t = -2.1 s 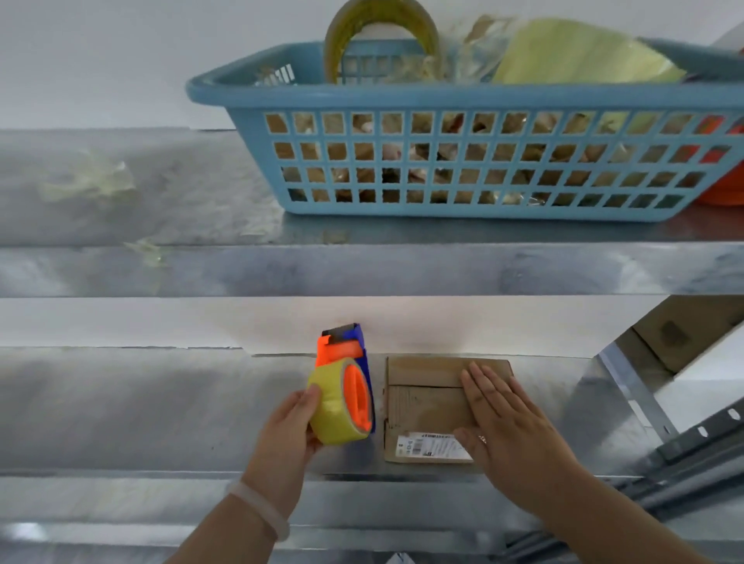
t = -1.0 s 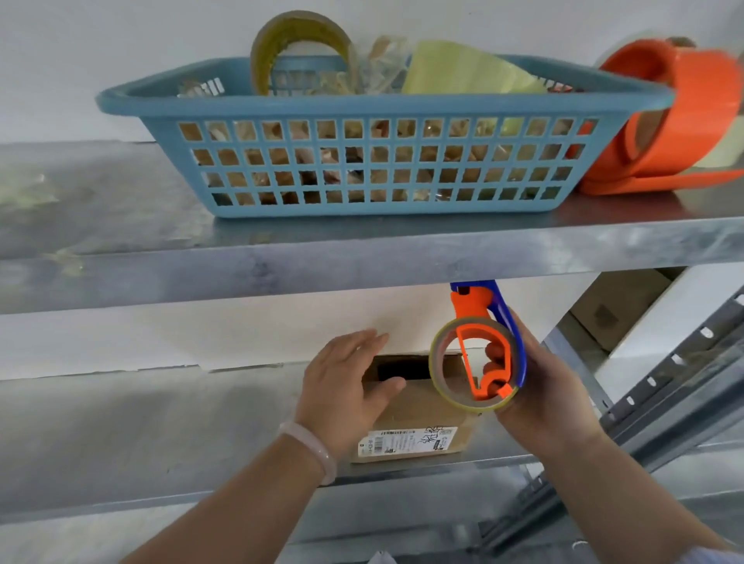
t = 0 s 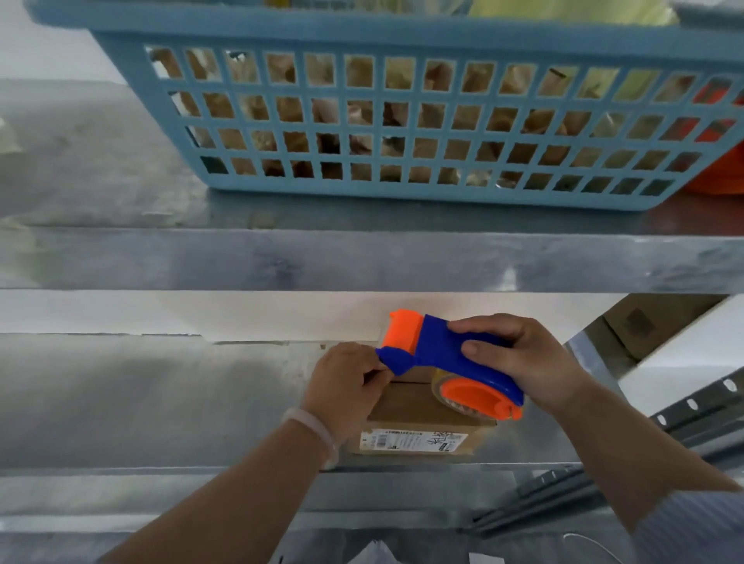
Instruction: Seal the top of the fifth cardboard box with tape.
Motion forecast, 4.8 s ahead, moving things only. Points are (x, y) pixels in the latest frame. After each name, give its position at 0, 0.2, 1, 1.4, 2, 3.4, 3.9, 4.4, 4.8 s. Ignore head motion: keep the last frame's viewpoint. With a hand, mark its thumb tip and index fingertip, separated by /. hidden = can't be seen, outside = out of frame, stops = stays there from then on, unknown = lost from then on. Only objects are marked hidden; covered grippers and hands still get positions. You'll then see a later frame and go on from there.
small brown cardboard box: (418, 407) (418, 407) (418, 407) (418, 407) (418, 407) (421, 411) (425, 400) (391, 400) (392, 398)
blue and orange tape dispenser with yellow roll: (453, 363) (452, 365) (441, 368) (466, 365) (429, 366) (430, 368) (517, 375) (477, 380) (478, 380)
left hand: (385, 369)/(388, 376) (360, 323)/(378, 332) (373, 360)/(380, 354) (359, 354)/(368, 353) (318, 364)/(331, 365) (363, 362)/(368, 342) (363, 358)/(367, 339) (329, 360)/(339, 340) (355, 355)/(350, 326)
right hand: (465, 347)/(450, 322) (464, 351)/(448, 327) (450, 355)/(431, 332) (470, 350)/(450, 328) (421, 354)/(408, 332) (417, 358)/(404, 337) (508, 371)/(493, 346) (474, 375)/(461, 350) (469, 373)/(459, 349)

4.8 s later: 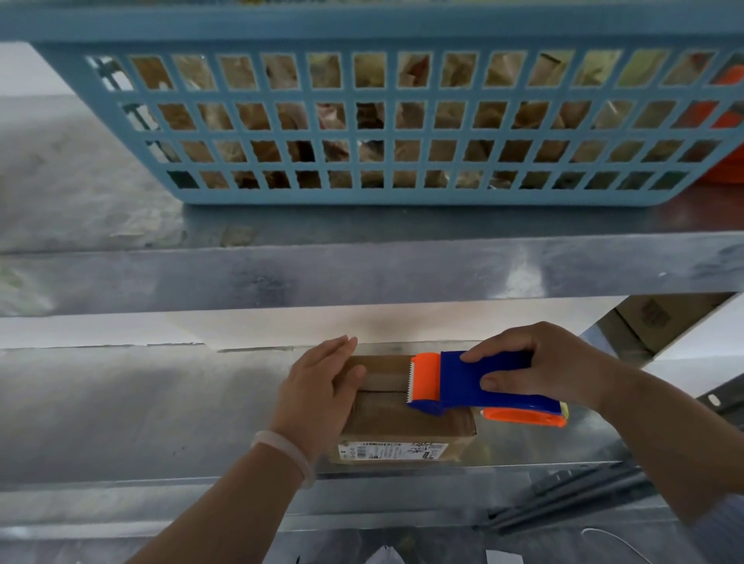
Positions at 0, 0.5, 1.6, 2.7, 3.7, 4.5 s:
small brown cardboard box: (395, 407) (399, 405) (357, 399) (357, 398) (353, 397) (352, 403)
blue and orange tape dispenser with yellow roll: (485, 385) (510, 379) (499, 388) (542, 369) (503, 398) (503, 398)
left hand: (358, 361)/(353, 330) (378, 371)/(363, 333) (387, 416)/(390, 375) (388, 416)/(391, 377) (390, 414)/(399, 368) (328, 417)/(339, 380)
right hand: (476, 377)/(464, 352) (507, 374)/(493, 346) (497, 385)/(486, 358) (533, 390)/(519, 352) (426, 379)/(422, 384) (381, 420)/(385, 378)

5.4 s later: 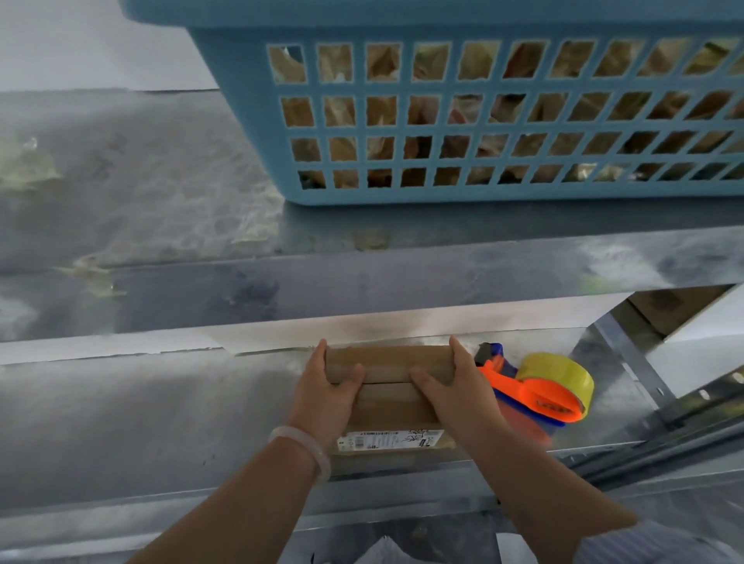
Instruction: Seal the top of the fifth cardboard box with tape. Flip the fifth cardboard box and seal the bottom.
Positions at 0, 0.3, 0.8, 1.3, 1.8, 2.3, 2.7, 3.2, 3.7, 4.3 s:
small brown cardboard box: (389, 395) (391, 397) (389, 401) (408, 395) (413, 391) stops
blue and orange tape dispenser with yellow roll: (535, 386) (535, 386) (535, 386) (526, 386) (541, 394) (580, 408) (590, 426) (531, 467) (563, 474) (538, 463)
left hand: (364, 363)/(327, 337) (341, 365)/(328, 336) (333, 376)/(330, 367) (417, 417)/(362, 390) (548, 388)/(550, 392) (566, 412)/(571, 412) (527, 451)/(535, 432) (436, 417)/(455, 429) (355, 395)/(368, 409) (357, 421)/(366, 433)
right hand: (411, 365)/(453, 331) (440, 359)/(453, 332) (452, 355)/(453, 328) (565, 382)/(553, 370) (542, 409)/(549, 413) (604, 425)/(562, 418) (673, 443)/(589, 399) (552, 462)/(539, 433) (593, 485)/(563, 442) (556, 479)/(531, 441)

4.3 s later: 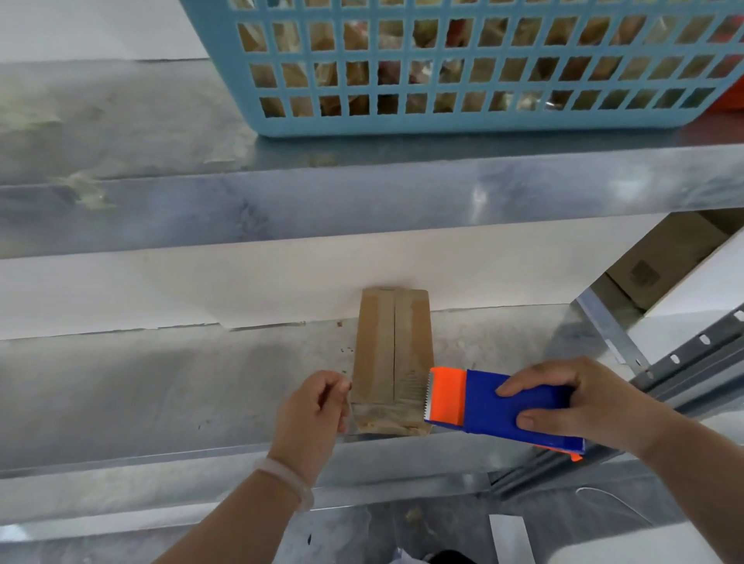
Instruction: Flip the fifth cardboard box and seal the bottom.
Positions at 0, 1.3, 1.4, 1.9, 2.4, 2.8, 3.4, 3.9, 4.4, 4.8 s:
blue and orange tape dispenser with yellow roll: (505, 408) (533, 411) (545, 413) (525, 426) (529, 374) (521, 347) (492, 363) stops
left hand: (343, 382)/(350, 393) (412, 404)/(414, 383) (411, 403)/(414, 384) (414, 404)/(416, 384) (412, 403)/(414, 384) (413, 402)/(416, 381) (414, 403)/(417, 383) (412, 406)/(408, 376) (372, 391)/(375, 349) (384, 365)/(353, 334)
right hand: (520, 421)/(500, 391) (555, 435)/(529, 397) (573, 437)/(540, 396) (514, 439)/(501, 414) (531, 379)/(520, 354) (538, 401)/(507, 351) (455, 374)/(448, 352) (433, 389)/(432, 347) (428, 395)/(428, 355) (405, 370)/(419, 342)

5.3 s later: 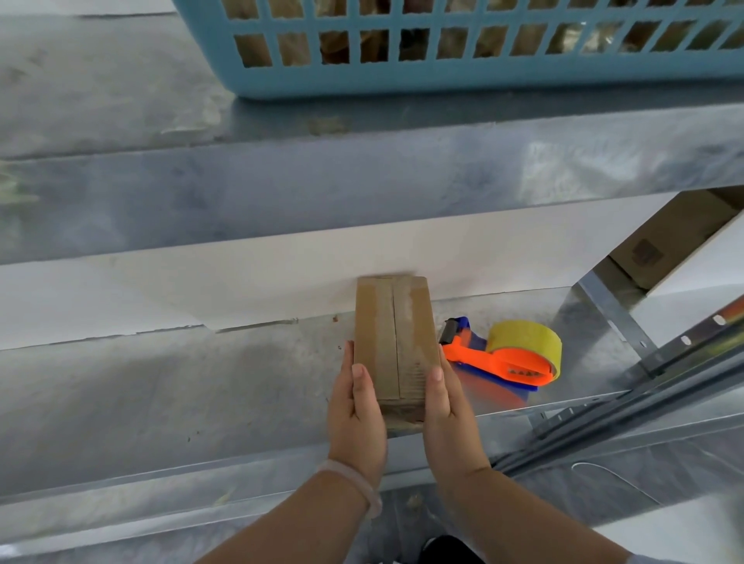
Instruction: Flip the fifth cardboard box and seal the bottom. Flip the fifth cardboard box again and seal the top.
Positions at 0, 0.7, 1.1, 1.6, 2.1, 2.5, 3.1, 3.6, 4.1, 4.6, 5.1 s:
small brown cardboard box: (395, 351) (369, 388) (350, 371) (359, 364) (370, 355) stops
blue and orange tape dispenser with yellow roll: (505, 354) (505, 354) (505, 354) (505, 354) (505, 354) (493, 361) (536, 374) (545, 362) (499, 401) (510, 407) (500, 395)
left hand: (357, 365)/(354, 339) (326, 343)/(307, 312) (300, 360)/(270, 330) (350, 387)/(322, 343) (375, 392)/(340, 347) (502, 385)/(512, 381) (526, 376)/(532, 378) (483, 372)/(517, 376) (426, 342)/(441, 365) (332, 358)/(339, 376) (309, 388)/(319, 402)
right hand: (431, 365)/(427, 339) (414, 381)/(405, 364) (393, 361)/(410, 322) (373, 381)/(403, 332) (504, 338)/(514, 287) (502, 397)/(509, 346) (588, 373)/(588, 344) (576, 356)/(506, 347) (512, 393)/(483, 335) (515, 414)/(486, 349) (502, 401)/(478, 350)

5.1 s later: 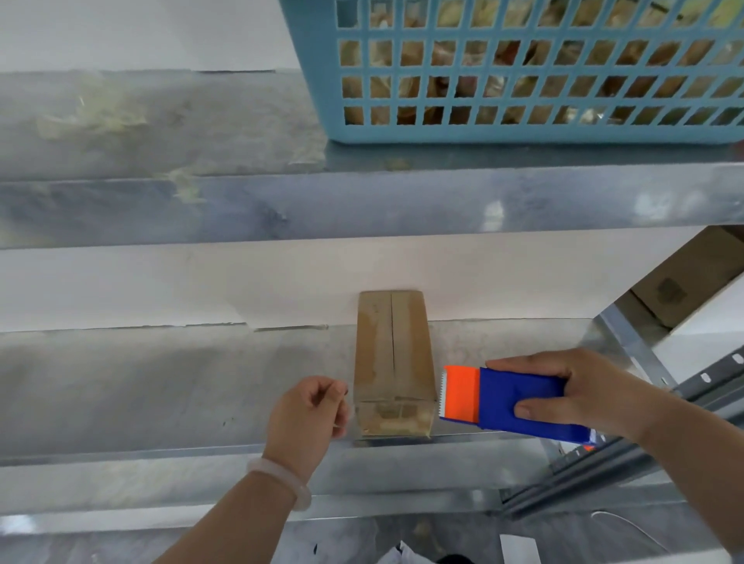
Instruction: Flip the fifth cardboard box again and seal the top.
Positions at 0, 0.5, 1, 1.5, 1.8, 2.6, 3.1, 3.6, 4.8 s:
blue and orange tape dispenser with yellow roll: (514, 404) (509, 401) (526, 404) (535, 414) (514, 413) (517, 374) stops
left hand: (338, 385)/(346, 398) (341, 391)/(351, 397) (412, 403)/(415, 384) (415, 402)/(418, 384) (413, 401)/(418, 384) (406, 400)/(419, 382) (416, 401)/(424, 378) (413, 402)/(419, 378) (361, 384)/(350, 354)
right hand: (515, 410)/(495, 360) (507, 410)/(487, 363) (526, 413)/(504, 363) (516, 415)/(493, 367) (499, 396)/(487, 363) (495, 424)/(493, 386) (446, 372)/(440, 363) (440, 371)/(430, 362) (435, 395)/(436, 361)

